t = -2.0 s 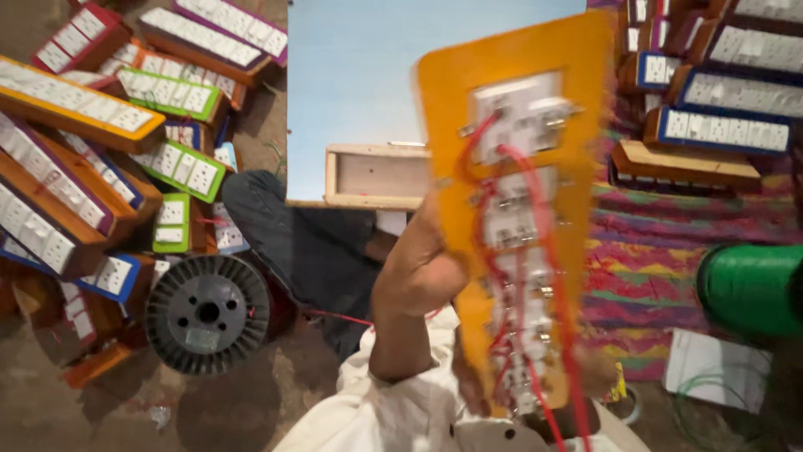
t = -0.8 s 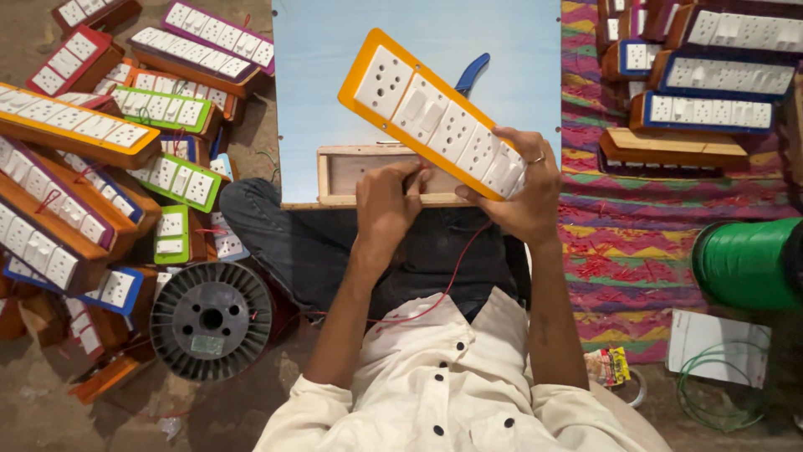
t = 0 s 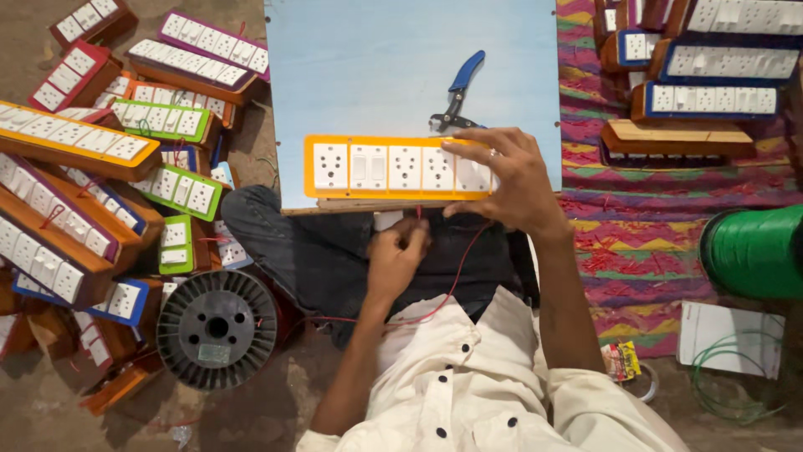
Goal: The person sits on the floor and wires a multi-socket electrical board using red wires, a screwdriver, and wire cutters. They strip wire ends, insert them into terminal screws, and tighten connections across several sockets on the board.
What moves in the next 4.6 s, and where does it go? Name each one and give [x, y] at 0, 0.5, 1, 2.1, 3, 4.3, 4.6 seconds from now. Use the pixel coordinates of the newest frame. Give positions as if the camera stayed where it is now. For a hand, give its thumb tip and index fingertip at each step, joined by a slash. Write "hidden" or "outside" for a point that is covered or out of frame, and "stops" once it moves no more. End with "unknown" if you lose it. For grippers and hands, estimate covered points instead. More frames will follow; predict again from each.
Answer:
yellow socket panel: [401, 167] [405, 173] [424, 174] [293, 178] [224, 224] hidden hidden
wooden box with orange sides: [408, 201] [413, 205] [427, 198] [304, 176] [218, 220] hidden hidden
left hand: [421, 226]/[422, 243] [352, 197]/[340, 193] [381, 159]/[366, 145] [292, 248]/[206, 222] [235, 238]/[258, 227] [416, 163]/[394, 128] [427, 171]/[413, 129]
right hand: [448, 216]/[450, 149] [448, 199]/[462, 148] [523, 139]/[514, 132] [447, 177]/[457, 146] [418, 180]/[433, 168] [419, 179]/[427, 168] [461, 169]/[472, 154]

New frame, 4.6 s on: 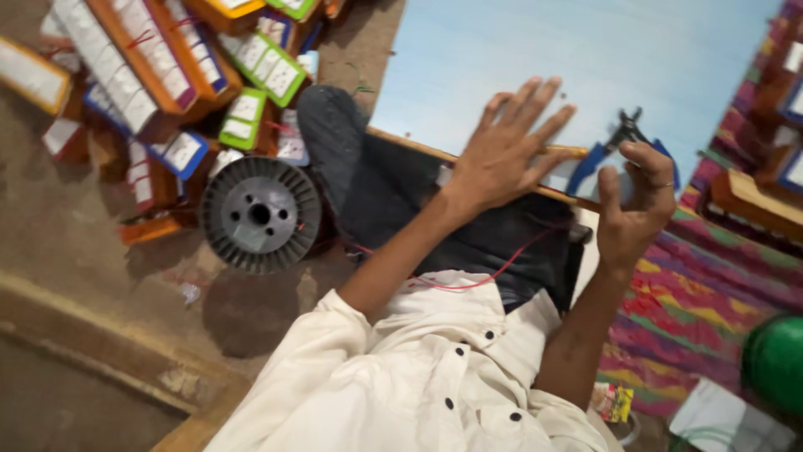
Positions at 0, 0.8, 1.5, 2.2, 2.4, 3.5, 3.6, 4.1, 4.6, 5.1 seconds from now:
purple socket panel: [755, 230] [755, 230] [773, 257] [735, 285] [722, 294] [802, 201] [795, 174] [578, 125] [544, 111] [528, 123]
wooden box with orange sides: [762, 203] [762, 203] [802, 232] [774, 255] [717, 271] [778, 205] [773, 177] [589, 160] [547, 143] hidden
blue-handled wire cutters: [626, 138] [626, 138] [626, 138] [626, 138] [626, 138] outside outside [624, 49] stops
yellow-handled screwdriver: [556, 152] [556, 152] [556, 152] [556, 152] [584, 163] hidden hidden [520, 75] stops
left hand: [558, 155]/[566, 104] [562, 162]/[568, 112] [562, 169]/[569, 119] [564, 172]/[577, 117] [586, 197]/[603, 133] [554, 55]/outside [591, 35]/outside [578, 117]/[582, 75] [561, 97]/[556, 69] [537, 108]/[536, 79]
right hand: [599, 168]/[621, 156] [627, 180]/[633, 173] [782, 184]/[782, 199] [739, 256]/[724, 244] [667, 297]/[722, 310] [727, 254]/[766, 239] [720, 233]/[773, 215] [475, 204]/[557, 144] [399, 195]/[404, 160] [567, 192]/[578, 205]

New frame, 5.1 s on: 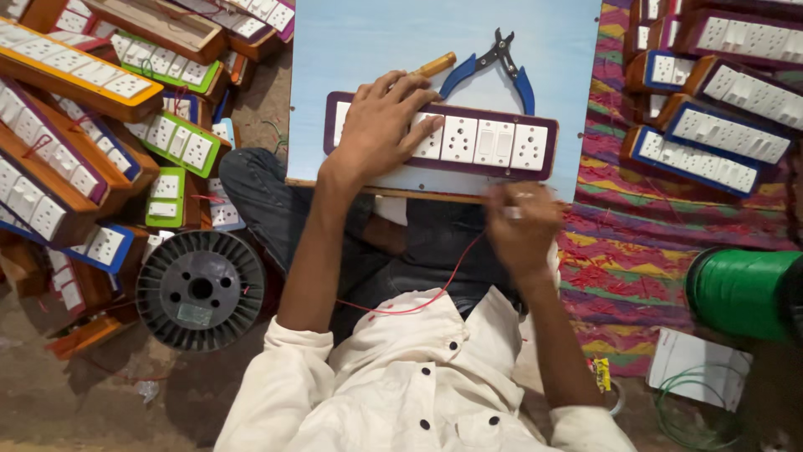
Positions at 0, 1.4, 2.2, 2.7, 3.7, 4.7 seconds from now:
purple socket panel: [442, 136] [431, 160] [443, 146] [443, 155] [454, 164] [454, 164]
wooden box with orange sides: hidden [429, 189] [438, 184] [443, 191] [452, 198] [452, 198]
blue-handled wire cutters: [499, 55] [499, 55] [499, 55] [499, 55] [492, 83] [641, 139]
long red wire: [438, 295] [438, 295] [438, 295] [438, 295] [369, 313] [483, 231]
left hand: [440, 122]/[434, 97] [289, 157]/[298, 101] [369, 144]/[330, 105] [375, 154]/[331, 121] [492, 256]/[481, 227] [468, 240]/[473, 232]
right hand: [491, 189]/[504, 199] [400, 197]/[384, 105] [542, 136]/[559, 111] [536, 132]/[532, 118] [517, 115]/[527, 85] [648, 153]/[641, 127]

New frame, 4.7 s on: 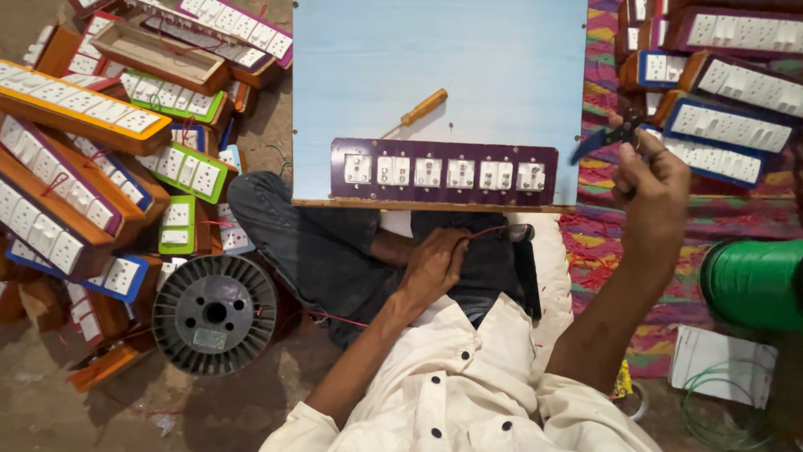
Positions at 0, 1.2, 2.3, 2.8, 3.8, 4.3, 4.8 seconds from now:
wooden box with orange sides: [444, 203] [427, 138] [436, 203] stops
blue-handled wire cutters: [617, 132] [542, 122] [483, 229] [483, 236] [467, 130] [449, 108] [449, 108]
long red wire: [477, 234] [427, 159] [474, 205] [479, 210] [431, 176] [479, 214] [477, 215]
left hand: [463, 243]/[468, 235] [416, 173]/[419, 162] [469, 211]/[463, 194] [470, 232]/[464, 214] [415, 194]/[423, 191] [470, 225]/[474, 217] [469, 224]/[464, 216]
right hand: [627, 146]/[619, 121] [525, 127]/[544, 113] [465, 224]/[473, 206] [461, 238]/[467, 228] [458, 153]/[469, 104] [499, 198]/[492, 199] [495, 213]/[513, 205]

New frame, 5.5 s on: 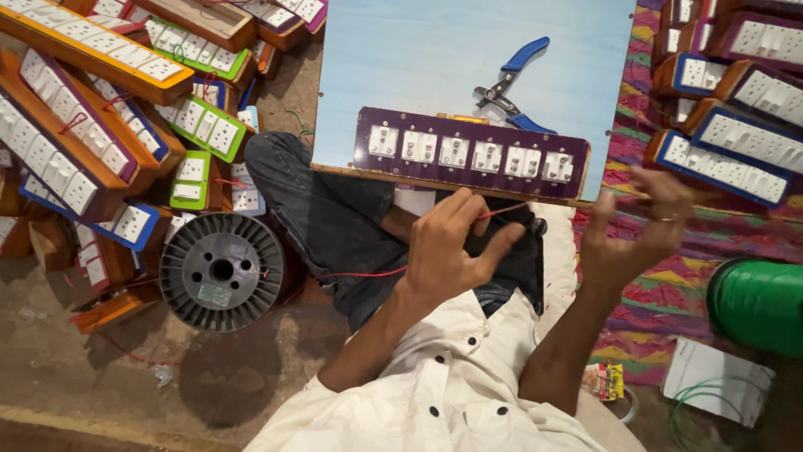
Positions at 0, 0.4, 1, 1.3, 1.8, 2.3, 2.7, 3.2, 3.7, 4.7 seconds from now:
yellow-handled screwdriver: [458, 118] [458, 118] [458, 118] [445, 121] [597, 154] [561, 205] [672, 162] [587, 162] [586, 166] [565, 155]
long red wire: [496, 212] [514, 223] [428, 151] [428, 161] [469, 171] [499, 190] [489, 153] [534, 143] [525, 140] [501, 150]
left hand: [514, 229]/[476, 235] [501, 225]/[496, 235] [422, 154]/[427, 145] [425, 161]/[430, 165] [466, 178]/[465, 166] [490, 192]/[487, 183] [518, 171]/[488, 168] [547, 167]/[527, 156] [549, 163]/[525, 156] [530, 162]/[509, 159]
right hand: [617, 197]/[628, 180] [539, 206]/[548, 210] [513, 106]/[493, 112] [459, 120]/[462, 118] [563, 151]/[565, 128] [521, 188]/[533, 189] [658, 148]/[696, 128] [586, 138]/[613, 142] [589, 152]/[581, 136] [594, 153]/[595, 130]

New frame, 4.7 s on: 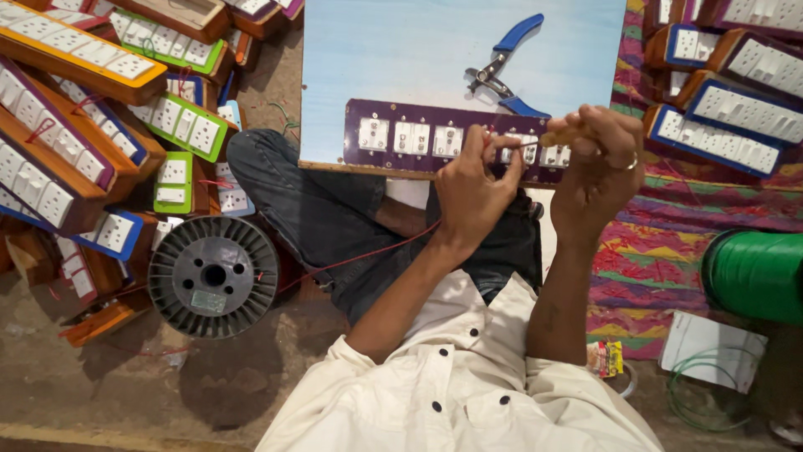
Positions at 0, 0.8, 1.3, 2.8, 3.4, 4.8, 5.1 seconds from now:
yellow-handled screwdriver: [555, 138] [533, 137] [535, 143] [598, 164] [588, 168] [604, 144] [610, 161]
long red wire: [488, 136] [488, 129] [488, 129] [450, 140] [454, 139] [493, 143] [510, 138]
left hand: [518, 147]/[496, 145] [519, 144]/[493, 146] [519, 145]/[493, 144] [449, 134]/[440, 132] [455, 128]/[439, 130] [502, 158]/[497, 146] [503, 168]/[507, 146]
right hand: [585, 135]/[586, 111] [555, 133]/[542, 118] [561, 143]/[554, 120] [564, 144]/[575, 157] [556, 140]/[566, 157] [575, 148]/[596, 116] [613, 155]/[678, 143]

